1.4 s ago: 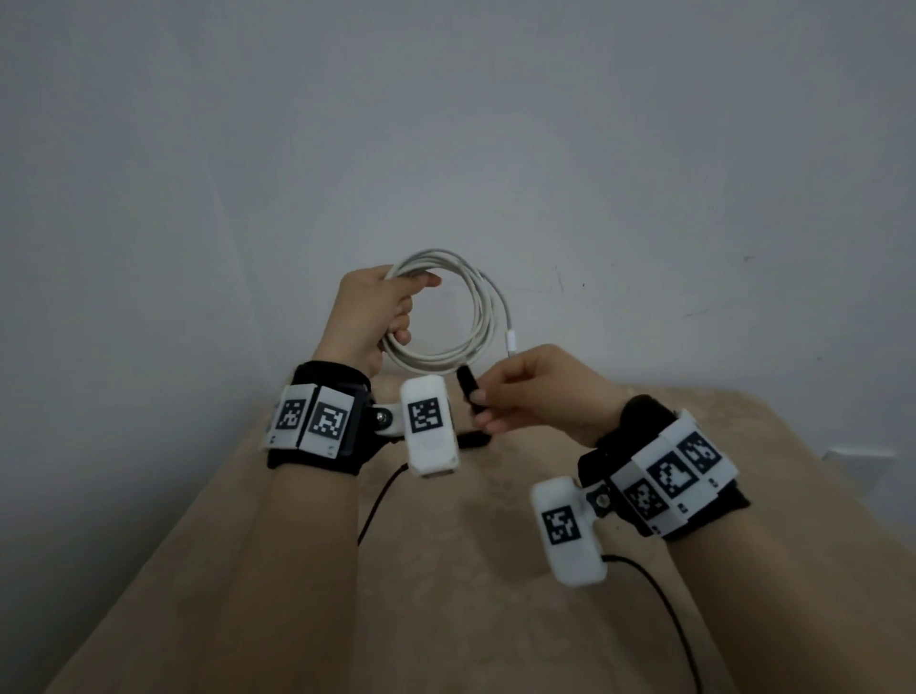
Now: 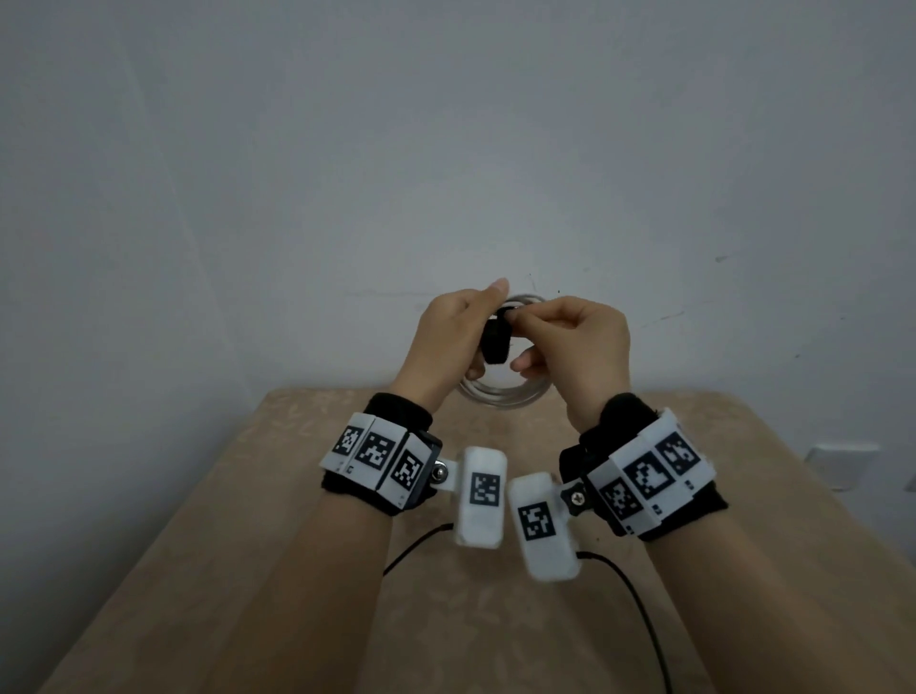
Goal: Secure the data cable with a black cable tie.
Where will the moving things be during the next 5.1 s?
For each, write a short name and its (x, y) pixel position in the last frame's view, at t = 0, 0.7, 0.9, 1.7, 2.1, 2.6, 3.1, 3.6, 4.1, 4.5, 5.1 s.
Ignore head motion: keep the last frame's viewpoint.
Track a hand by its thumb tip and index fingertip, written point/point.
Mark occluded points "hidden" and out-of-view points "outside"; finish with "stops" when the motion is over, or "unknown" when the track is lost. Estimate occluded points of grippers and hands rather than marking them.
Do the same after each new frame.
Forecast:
coiled white data cable: (508, 352) (527, 360) (531, 373) (537, 388) (521, 370) (508, 368) (524, 384) (513, 370) (509, 355) (510, 358) (523, 371)
black cable tie: (497, 338) (538, 347) (554, 358) (570, 298) (530, 280) (514, 299) (547, 300) (560, 293) (544, 296) (542, 299) (540, 312)
left hand: (502, 281)/(499, 321) (533, 310)/(526, 317) (544, 323)/(537, 326) (547, 332)/(553, 363) (518, 307)/(531, 341) (499, 299)/(491, 330) (531, 316)/(523, 342) (505, 303)/(492, 338) (493, 290)/(515, 292) (495, 292)/(515, 296) (522, 319)/(530, 311)
right hand: (513, 312)/(519, 319) (555, 281)/(547, 288) (549, 300)/(543, 316) (631, 232)/(608, 250) (589, 252)/(592, 233) (532, 309)/(552, 255) (549, 293)/(536, 319) (563, 292)/(544, 317) (547, 286)/(514, 302) (537, 315)/(518, 296) (537, 320)/(521, 303)

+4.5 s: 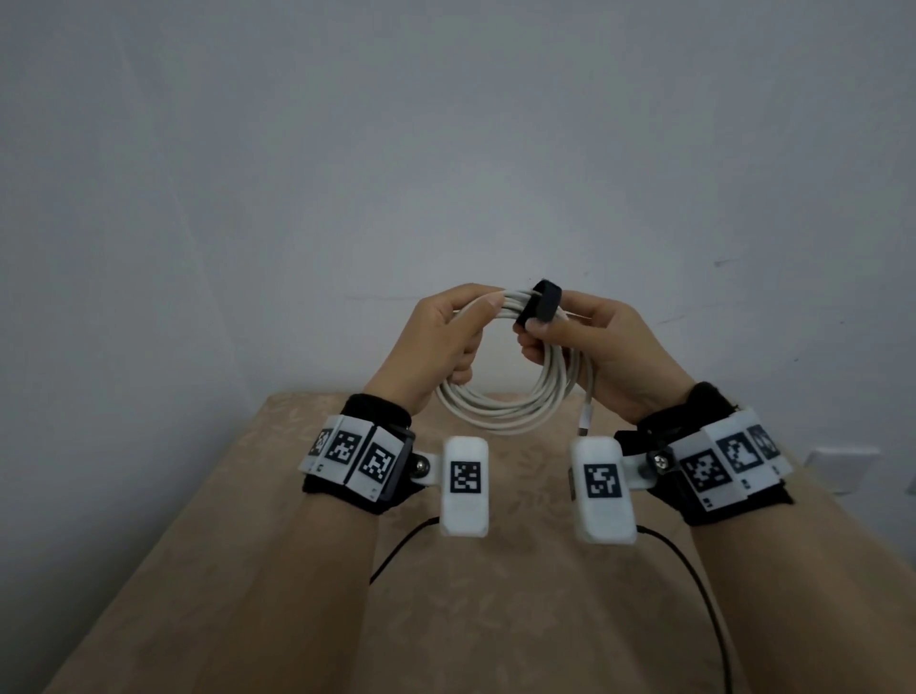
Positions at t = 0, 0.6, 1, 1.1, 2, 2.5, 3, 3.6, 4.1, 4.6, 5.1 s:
coiled white data cable: (510, 362) (523, 376) (526, 379) (526, 381) (515, 386) (511, 391) (509, 386) (498, 372) (539, 381) (529, 392) (525, 399)
black cable tie: (541, 303) (539, 317) (558, 327) (559, 318) (541, 315) (527, 323) (503, 325) (493, 327) (550, 343) (548, 341) (542, 346)
left hand: (495, 296)/(514, 301) (522, 323)/(529, 316) (543, 330)/(553, 299) (543, 327)/(554, 297) (522, 323)/(537, 314) (518, 330)/(530, 327) (500, 328)/(506, 333) (494, 302)/(503, 309) (548, 326)/(561, 319) (540, 326)/(555, 328) (539, 331)/(553, 333)
right hand: (537, 319)/(517, 301) (537, 325)/(520, 308) (543, 323)/(534, 302) (545, 324)/(532, 300) (541, 300)/(543, 288) (534, 300)/(534, 298) (510, 333)/(507, 328) (524, 325)/(510, 319) (534, 339)/(507, 362) (549, 339)/(551, 332) (554, 323)/(567, 312)

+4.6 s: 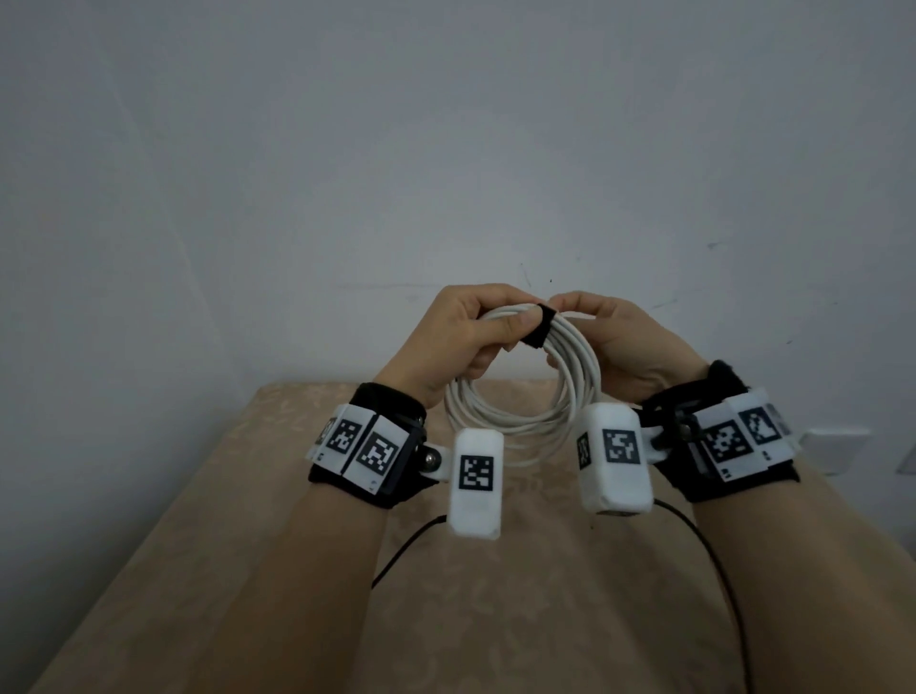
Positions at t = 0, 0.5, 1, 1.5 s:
coiled white data cable: (521, 378) (517, 385) (508, 389) (500, 368)
black cable tie: (540, 326) (534, 331) (526, 337) (502, 310)
left hand: (531, 311)/(546, 313) (530, 316)/(544, 318) (524, 324)/(526, 332) (497, 299)/(491, 320)
right hand: (540, 324)/(543, 317) (546, 308)/(558, 296) (543, 295)/(534, 294) (522, 290)/(520, 292)

